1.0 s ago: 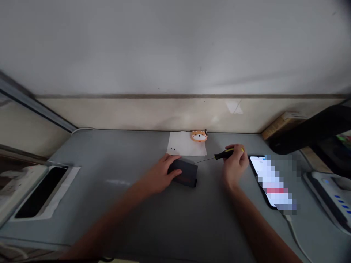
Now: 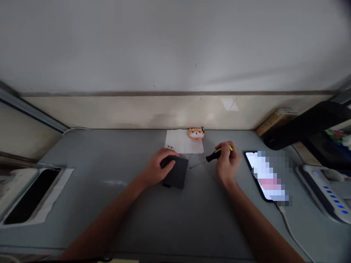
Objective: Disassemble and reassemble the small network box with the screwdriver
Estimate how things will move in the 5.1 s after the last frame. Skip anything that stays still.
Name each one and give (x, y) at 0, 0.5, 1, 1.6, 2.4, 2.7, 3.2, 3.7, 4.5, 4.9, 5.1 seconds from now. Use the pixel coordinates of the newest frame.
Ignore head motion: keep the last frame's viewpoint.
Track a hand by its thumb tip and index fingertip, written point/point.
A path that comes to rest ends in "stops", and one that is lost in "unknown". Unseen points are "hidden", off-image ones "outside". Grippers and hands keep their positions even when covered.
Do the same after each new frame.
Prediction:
black and yellow screwdriver: (212, 157) (204, 167) (211, 160) (220, 152) (221, 152) (221, 152) (221, 153) (213, 168) (190, 175) (208, 165) (213, 162)
dark box top cover with red lettering: (175, 172) (176, 172) (179, 171) (175, 172) (175, 172) (175, 172) (174, 172) (176, 178) (186, 170) (203, 169) (208, 169)
dark box bottom shell: hidden hidden hidden hidden hidden hidden hidden (176, 185) (173, 174) (176, 171) (178, 170)
left hand: (173, 160)/(177, 158) (173, 161)/(178, 161) (191, 184)/(190, 175) (173, 139)/(173, 143) (166, 140)/(170, 143) (164, 142)/(172, 146) (173, 184)/(183, 162) (168, 190)/(178, 167) (181, 186)/(183, 156) (174, 182)/(179, 156) (173, 182)/(178, 158)
right hand: (222, 144)/(215, 152) (209, 151)/(205, 162) (221, 145)/(214, 154) (233, 140)/(225, 146) (235, 140)/(227, 146) (235, 141)/(227, 146) (236, 142)/(227, 148) (218, 152)/(215, 163) (192, 171)/(191, 174) (213, 153)/(210, 162) (219, 149)/(214, 158)

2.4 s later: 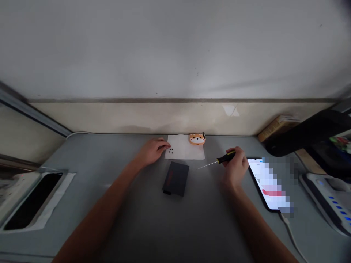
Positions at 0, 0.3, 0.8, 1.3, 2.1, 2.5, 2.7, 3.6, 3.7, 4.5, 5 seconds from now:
black and yellow screwdriver: (222, 159) (223, 159) (222, 161) (214, 176) (191, 184) (209, 174) (215, 171) (215, 174) (215, 169) (198, 171) (222, 154)
dark box top cover with red lettering: (176, 178) (176, 178) (175, 178) (177, 185) (187, 177) (204, 177) (209, 176) (213, 176) stops
dark box bottom shell: hidden hidden hidden (177, 192) (173, 180) (177, 177) (179, 176) stops
left hand: (167, 146)/(171, 149) (165, 147)/(173, 151) (173, 191)/(184, 169) (168, 197)/(179, 174) (181, 193)/(184, 162) (175, 189)/(180, 162) (174, 189)/(179, 164) (175, 191)/(177, 175) (175, 192)/(175, 179) (176, 181)/(175, 181) (184, 152)/(184, 154)
right hand: (236, 147)/(228, 153) (237, 148)/(228, 153) (237, 149)/(228, 155) (219, 160)/(216, 171) (193, 179)/(192, 182) (215, 161)/(211, 170) (220, 157)/(216, 166) (219, 157)/(215, 168) (221, 156)/(215, 166) (206, 159)/(201, 166) (240, 144)/(229, 149)

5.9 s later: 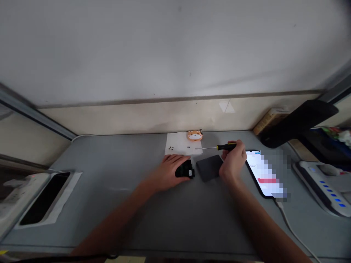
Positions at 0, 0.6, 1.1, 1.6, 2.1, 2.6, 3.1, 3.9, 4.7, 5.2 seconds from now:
black and yellow screwdriver: (222, 147) (225, 147) (221, 149) (217, 151) (220, 150) (214, 153) (212, 155) (205, 154) (218, 151) (217, 151)
dark box top cover with red lettering: (210, 168) (210, 168) (206, 167) (203, 166) stops
green circuit board: (185, 169) (194, 198) (188, 191) stops
left hand: (189, 180)/(191, 160) (200, 210)/(201, 189) (174, 171)/(176, 167) (167, 165)/(169, 168) stops
right hand: (238, 140)/(230, 144) (241, 143)/(234, 144) (236, 142)/(230, 146) (234, 144)/(227, 147) (237, 143)/(228, 147) (231, 144)/(224, 148) (227, 146)/(220, 150) (222, 146)/(214, 150) (235, 143)/(227, 146) (233, 141)/(225, 146)

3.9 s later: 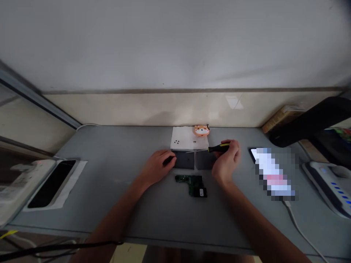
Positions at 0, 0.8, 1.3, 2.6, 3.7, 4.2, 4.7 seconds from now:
black and yellow screwdriver: (214, 149) (226, 146) (226, 146) (224, 146) (215, 150) stops
left hand: (173, 158)/(175, 160) (172, 157)/(174, 162) (172, 157)/(175, 161) (170, 156)/(174, 148) (165, 154)/(171, 150) stops
right hand: (233, 141)/(224, 145) (245, 139)/(236, 141) (244, 137)/(235, 141) (244, 133)/(234, 141) (229, 134)/(221, 143) (228, 135)/(220, 143) (234, 132)/(225, 141)

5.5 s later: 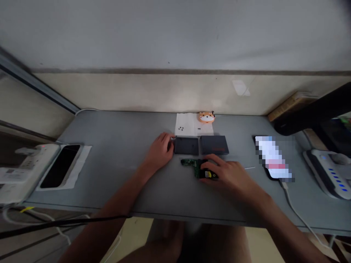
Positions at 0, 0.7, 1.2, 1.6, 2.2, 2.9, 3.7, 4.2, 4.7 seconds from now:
black and yellow screwdriver: (228, 172) (213, 145) (216, 145) (232, 124) (219, 127) (222, 126) (223, 129) (220, 131) (216, 135)
green circuit board: (198, 167) (188, 143) (189, 143) (193, 146) stops
left hand: (170, 142)/(175, 139) (172, 141)/(176, 138) (171, 139)/(176, 135) (196, 156)/(197, 135) (197, 154)/(197, 134) (195, 154)/(197, 135) (193, 147)/(194, 138) (193, 140)/(192, 140) (179, 137)/(184, 139)
right hand: (201, 174)/(200, 166) (191, 151)/(191, 144) (195, 147)/(192, 141) (239, 116)/(229, 124) (222, 118)/(218, 127) (229, 117)/(222, 126) (234, 114)/(225, 126) (230, 114)/(221, 128) (223, 119)/(218, 133)

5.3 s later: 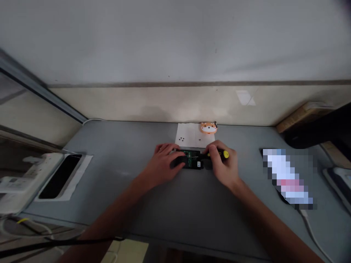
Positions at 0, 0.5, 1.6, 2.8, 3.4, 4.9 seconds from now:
black and yellow screwdriver: (207, 155) (215, 152) (219, 152) (221, 152) (220, 149) (215, 152)
left hand: (182, 161)/(184, 157) (186, 156)/(185, 159) (191, 160)/(184, 161) (192, 161)/(187, 161) (194, 171)/(194, 150) (196, 167)/(198, 152)
right hand: (208, 145)/(206, 157) (224, 138)/(216, 152) (228, 137)/(220, 151) (231, 134)/(223, 150) (229, 136)/(224, 144) (216, 143)/(216, 150)

